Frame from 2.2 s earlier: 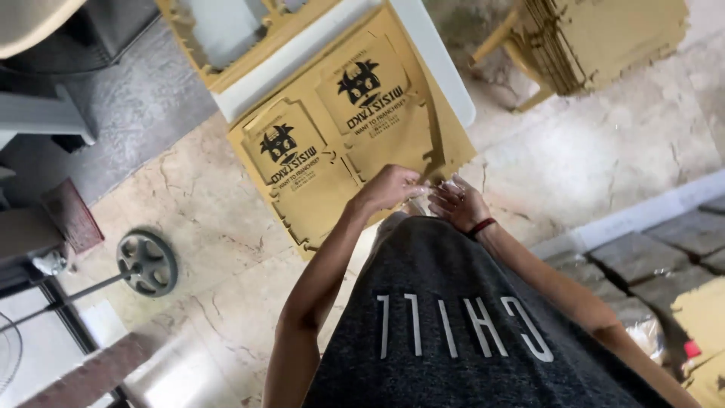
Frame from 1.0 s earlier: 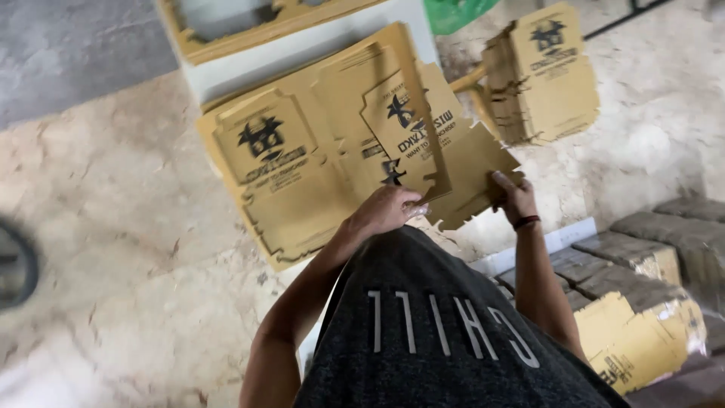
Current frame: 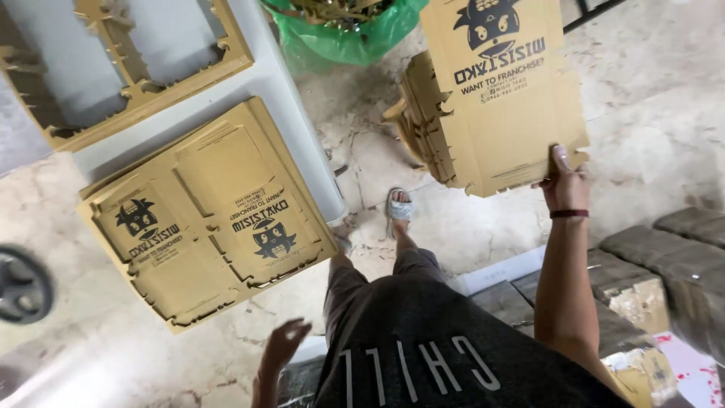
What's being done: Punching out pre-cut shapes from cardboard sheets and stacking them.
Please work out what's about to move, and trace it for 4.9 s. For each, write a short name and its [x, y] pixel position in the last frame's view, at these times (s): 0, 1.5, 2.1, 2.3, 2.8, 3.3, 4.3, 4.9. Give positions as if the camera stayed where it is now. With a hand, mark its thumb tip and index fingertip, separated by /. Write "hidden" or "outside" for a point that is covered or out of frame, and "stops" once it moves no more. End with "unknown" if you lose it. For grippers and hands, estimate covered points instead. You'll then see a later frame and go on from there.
printed cardboard box cutout: [507, 85] [376, 156] stops
cardboard sheet frame with cutout holes: [210, 221] [187, 239] [177, 232] [198, 230] [177, 231] [194, 237] [196, 263] [194, 261]
left hand: [311, 327]/[304, 320] [164, 331]/[162, 328] [94, 283]/[80, 271] [90, 221]/[78, 202] [97, 200]/[84, 189] [100, 198]/[102, 190] [215, 292]/[176, 256] [217, 292]/[200, 254]
right hand: [557, 145]/[553, 147] [240, 301]/[256, 295] [230, 295]/[233, 304] [236, 295]/[241, 297] [215, 298]/[223, 306] [224, 303]/[231, 300] [214, 309]/[221, 311] [212, 301]/[214, 315]

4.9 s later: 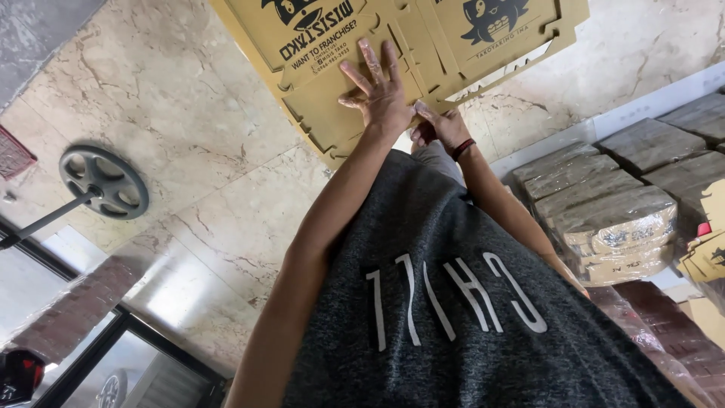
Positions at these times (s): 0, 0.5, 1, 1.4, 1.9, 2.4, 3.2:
cardboard sheet frame with cutout holes: [402, 32] [395, 26] [370, 23] [355, 15] [386, 14] [388, 15] [381, 17]
left hand: [396, 105]/[383, 42] [397, 110]/[382, 41] [402, 105]/[380, 41] [349, 64]/[355, 43] [293, 111]/[267, 59] [278, 99]/[272, 63] [279, 116]/[268, 67]
right hand: [415, 101]/[412, 124] [408, 103]/[408, 118] [387, 108]/[391, 139] [379, 104]/[382, 137] [408, 114]/[409, 128] [572, 19]/[607, 14] outside

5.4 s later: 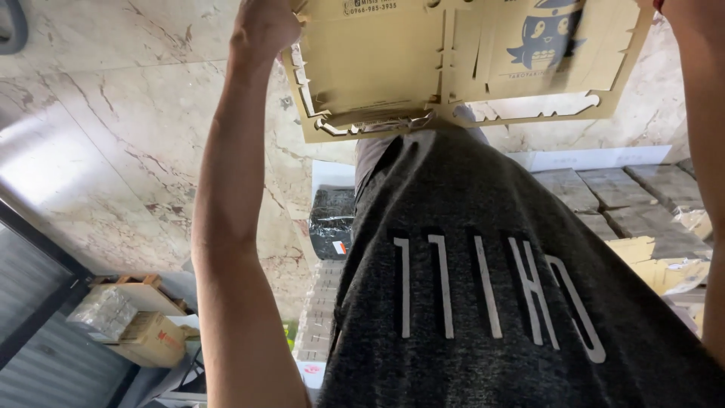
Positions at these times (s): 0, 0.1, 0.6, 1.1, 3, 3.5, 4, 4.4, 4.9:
printed cardboard box cutout: [372, 23] [372, 23] [372, 23] [372, 23] [372, 23] [372, 23] [372, 23] [372, 23] outside
cardboard sheet frame with cutout holes: [462, 17] [459, 8] [471, 0] outside outside outside outside outside outside
left hand: [284, 29]/[289, 15] [297, 25]/[304, 2] [290, 39]/[303, 23] [296, 57]/[316, 24] unknown

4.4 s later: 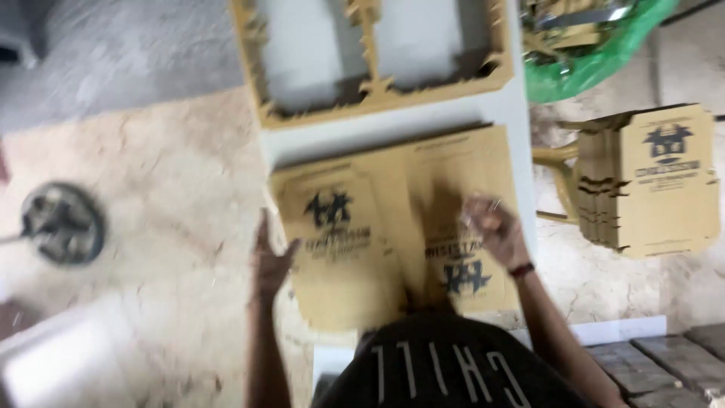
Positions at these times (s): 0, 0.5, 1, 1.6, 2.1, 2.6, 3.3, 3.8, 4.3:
printed cardboard box cutout: [342, 249] [337, 236] [348, 278] [478, 224] [722, 197] [656, 173] [664, 169] stops
left hand: [299, 232]/[263, 201] [324, 200]/[312, 164] [296, 252]/[299, 227] [428, 218]/[416, 191] [723, 116]/outside [643, 193]/[592, 174] [669, 250]/[676, 223] outside outside
right hand: [480, 210]/[480, 205] [393, 311]/[387, 312] [406, 327]/[408, 320] [586, 293]/[575, 286] outside [718, 209]/outside [670, 218]/[694, 212] [531, 294]/[545, 283] [490, 304]/[506, 292]

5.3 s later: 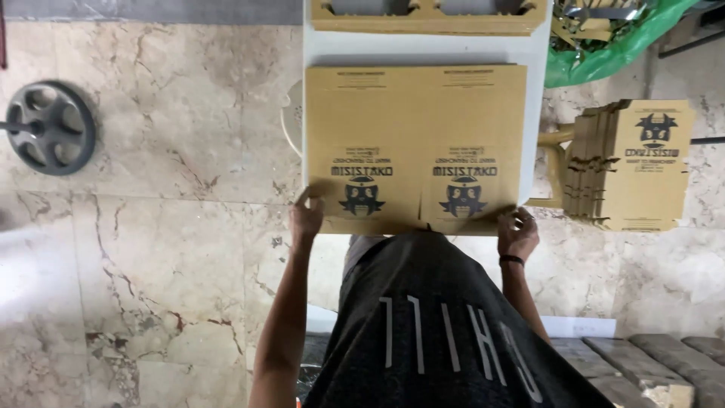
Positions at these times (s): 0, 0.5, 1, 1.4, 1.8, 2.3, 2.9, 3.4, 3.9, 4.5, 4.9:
full printed cardboard sheet: [415, 150] [411, 151] [399, 153] [399, 152] [402, 151] [410, 151] [401, 183] [403, 183] [402, 175] [396, 168] [404, 159]
left hand: [325, 200]/[315, 186] [318, 196]/[307, 186] [318, 196]/[307, 185] [319, 196]/[307, 185] [315, 205]/[308, 185] [313, 207]/[305, 186] [305, 243]/[304, 231] [323, 249]/[318, 240] [316, 219]/[285, 211] [382, 100]/[381, 85] [449, 202]/[466, 164]
right hand: [500, 217]/[521, 209] [500, 213]/[522, 207] [500, 210]/[514, 207] [501, 211]/[515, 206] [502, 208]/[525, 198] [505, 210]/[507, 208] [479, 251]/[478, 254] [500, 240]/[501, 243] [491, 238]/[489, 241] [488, 235]/[489, 238] [468, 243]/[471, 252]

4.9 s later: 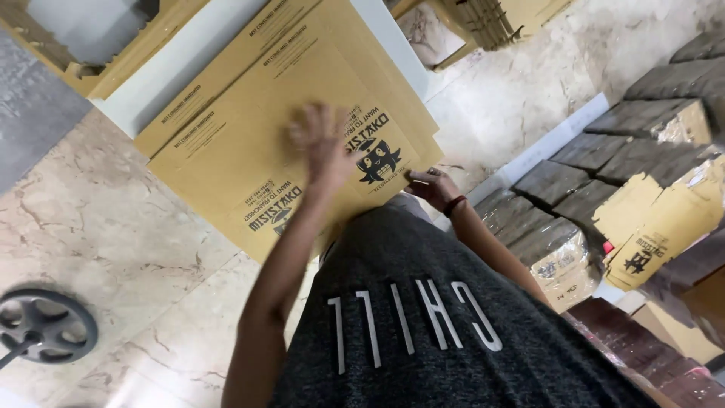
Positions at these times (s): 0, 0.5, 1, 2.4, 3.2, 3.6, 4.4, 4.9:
full printed cardboard sheet: [297, 142] [302, 134] [304, 136] [309, 124] [296, 145] [286, 147] [292, 139] [289, 136]
left hand: [361, 152]/[345, 107] [396, 175]/[385, 115] [387, 171]/[385, 117] [392, 130]/[375, 79] [369, 128]/[369, 74] [384, 84]/[320, 45] [374, 104]/[335, 58] [364, 104]/[353, 57]
right hand: [408, 170]/[417, 174] [403, 172]/[414, 175] [402, 169]/[405, 178] [432, 148]/[432, 147] [382, 96]/[382, 115] [381, 97]/[387, 121] [388, 80]/[387, 106] [367, 62]/[386, 88]

